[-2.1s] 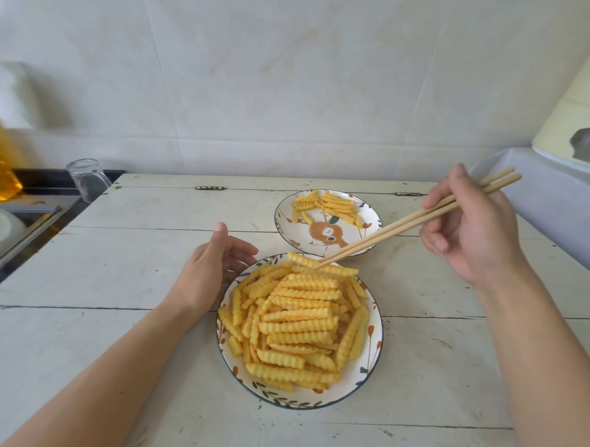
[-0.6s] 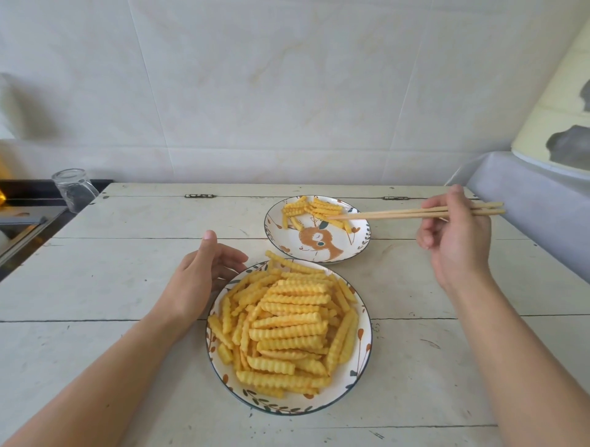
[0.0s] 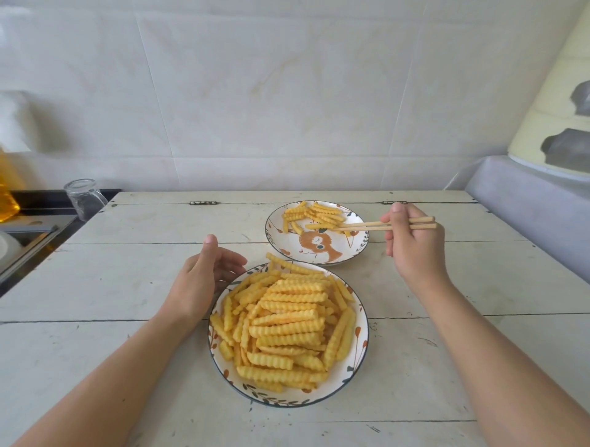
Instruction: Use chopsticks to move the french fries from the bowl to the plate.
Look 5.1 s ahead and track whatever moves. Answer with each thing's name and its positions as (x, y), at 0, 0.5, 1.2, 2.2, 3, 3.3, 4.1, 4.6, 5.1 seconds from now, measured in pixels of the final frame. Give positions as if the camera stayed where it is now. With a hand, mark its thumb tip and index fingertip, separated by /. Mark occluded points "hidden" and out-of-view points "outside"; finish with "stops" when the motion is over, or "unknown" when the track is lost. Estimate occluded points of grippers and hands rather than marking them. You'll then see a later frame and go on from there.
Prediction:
pair of wooden chopsticks: (383, 226) (399, 220) (377, 232) (391, 224) (393, 222) (405, 218) (397, 219) (361, 237) (364, 232)
small crinkle-cut fry: (322, 227) (291, 250) (287, 267) hidden hidden hidden hidden hidden hidden
golden crinkle-cut fry: hidden hidden (313, 239) (315, 237) (289, 265) (289, 265) (289, 265) (289, 265) (283, 262)
right hand: (399, 203)/(383, 223) (441, 175)/(416, 210) (404, 192)/(383, 226) (411, 197)/(391, 217) (430, 178)/(406, 209) (429, 193)/(407, 212) (427, 187)/(395, 214) (405, 184)/(374, 221) (395, 192)/(365, 222)

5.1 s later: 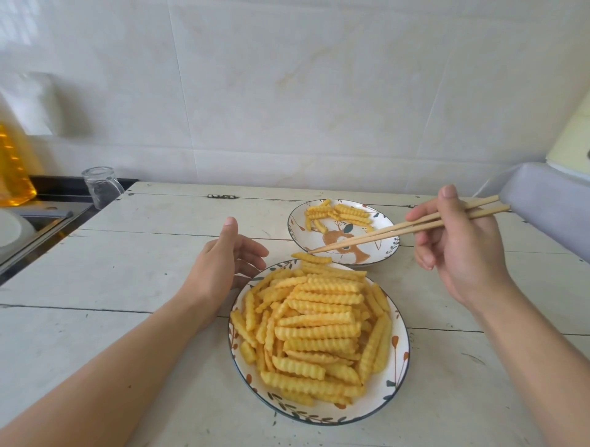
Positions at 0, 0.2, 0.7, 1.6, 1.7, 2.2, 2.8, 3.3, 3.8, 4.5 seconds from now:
pair of wooden chopsticks: (408, 228) (406, 226) (441, 218) (462, 209) (447, 217) (464, 206) (530, 271) (425, 207) (429, 200) (435, 215)
golden crinkle-cut fry: (312, 258) (313, 259) (315, 269) (269, 313) stops
thin crinkle-cut fry: hidden hidden hidden hidden hidden (367, 232) (377, 336) (371, 323) stops
right hand: (448, 183)/(410, 217) (444, 183)/(406, 217) (502, 159)/(464, 198) (495, 177)/(462, 205) (476, 186)/(446, 212) (513, 161)/(466, 199) (570, 197)/(529, 258) (438, 179)/(418, 201) (448, 165)/(425, 195) (453, 180)/(428, 207)

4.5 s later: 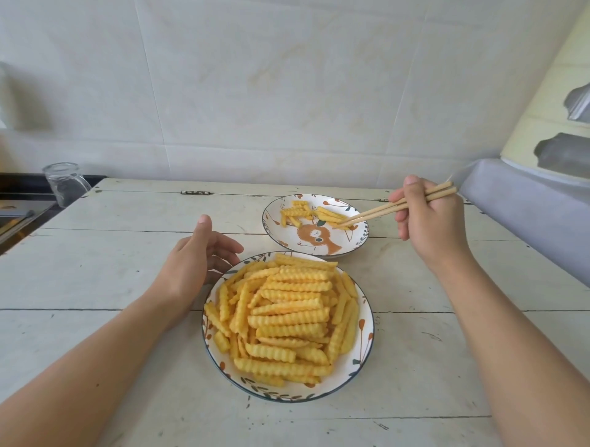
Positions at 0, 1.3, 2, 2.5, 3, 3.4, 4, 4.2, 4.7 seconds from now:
pair of wooden chopsticks: (397, 206) (408, 196) (409, 235) (392, 204) (390, 208) (393, 208) (383, 246) (387, 241) (392, 204)
long crinkle-cut fry: hidden hidden hidden (329, 224) (331, 221) (331, 228) (299, 347) stops
right hand: (412, 174)/(392, 200) (443, 154)/(412, 189) (426, 155)/(422, 201) (409, 172)/(388, 198) (410, 174)/(389, 199) (412, 176)/(391, 202) (410, 159)/(393, 215) (411, 158)/(397, 211) (410, 179)/(391, 198)

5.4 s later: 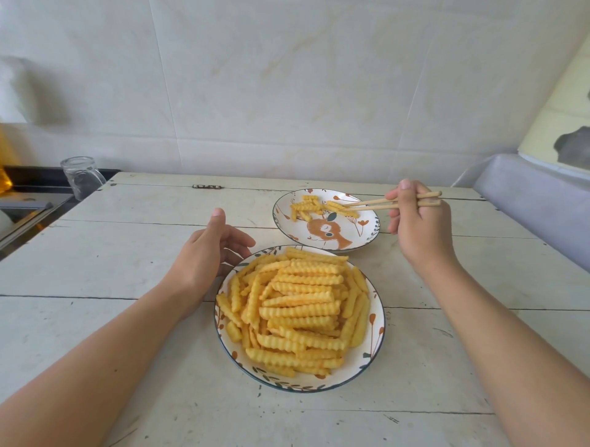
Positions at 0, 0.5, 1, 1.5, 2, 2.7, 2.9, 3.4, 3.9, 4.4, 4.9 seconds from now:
pair of wooden chopsticks: (392, 203) (410, 218) (420, 196) (390, 205) (403, 202) (412, 200) (402, 206) (421, 192) (416, 193) (400, 203) (422, 216)
golden crinkle-cut fry: (341, 207) (304, 296) (298, 300) (298, 300) (298, 300) (298, 300) (298, 300) (298, 300) (298, 300) (298, 300) hidden
pale crinkle-cut fry: hidden hidden hidden (340, 207) (341, 213) (343, 223) (341, 224) (325, 215) (299, 284) stops
thick crinkle-cut fry: hidden hidden hidden hidden hidden hidden (347, 222) (347, 222) (347, 222) (347, 222) (294, 307)
right hand: (408, 179)/(388, 200) (447, 145)/(430, 188) (458, 140)/(442, 173) (406, 180)/(387, 200) (423, 175)/(400, 196) (433, 169)/(408, 193) (420, 174)/(397, 198) (462, 151)/(428, 184) (458, 140)/(434, 175) (417, 172)/(397, 200) (461, 135)/(432, 190)

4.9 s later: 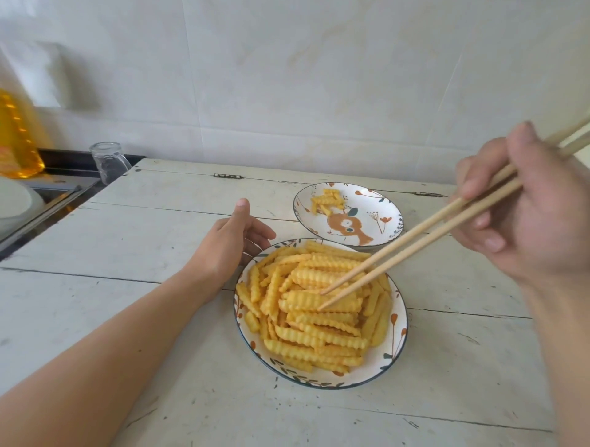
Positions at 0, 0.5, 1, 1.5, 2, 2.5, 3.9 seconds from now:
pair of wooden chopsticks: (461, 214) (479, 167) (389, 204) (421, 189) (472, 194) (410, 201) (439, 184)
thick crinkle-cut fry: (313, 301) (331, 305) (331, 305) (331, 305) (331, 305) (331, 305) hidden
yellow crinkle-cut fry: hidden (328, 200) (328, 200) (331, 199) (336, 263) stops
right hand: (513, 127)/(475, 187) (531, 128)/(493, 160) (408, 187)/(388, 197) (464, 156)/(423, 183) (549, 114)/(495, 172) (435, 172)/(413, 193) (489, 149)/(453, 176)

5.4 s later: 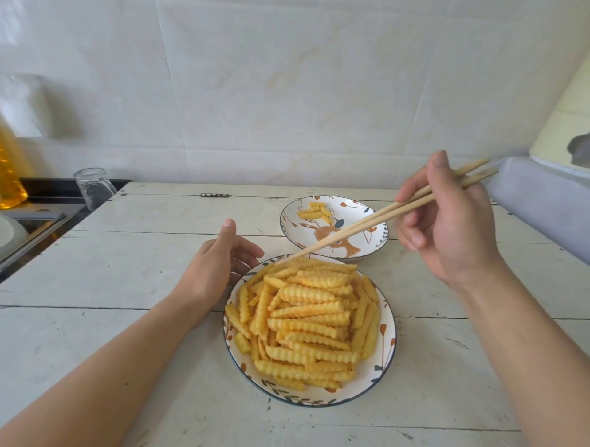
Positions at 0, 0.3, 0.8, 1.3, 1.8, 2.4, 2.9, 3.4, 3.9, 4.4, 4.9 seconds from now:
pair of wooden chopsticks: (387, 215) (397, 206) (407, 207) (381, 240) (392, 210) (408, 205) (353, 261) (379, 213) (381, 215) (390, 206) (373, 228)
short crinkle-cut fry: hidden (326, 218) (334, 221) (286, 313) stops
stubby crinkle-cut fry: hidden hidden hidden hidden (325, 212) (296, 240) (249, 348) stops
yellow crinkle-cut fry: hidden hidden hidden hidden hidden hidden (305, 217) (305, 217) (315, 228) (285, 240) (255, 339)
right hand: (434, 153)/(402, 198) (421, 182)/(398, 201) (442, 172)/(405, 201) (423, 168)/(401, 214) (411, 188)/(393, 206) (462, 148)/(434, 187) (394, 179)/(363, 239) (401, 191)/(381, 207) (400, 186)/(383, 207) (452, 150)/(415, 193) (413, 160)/(391, 209)

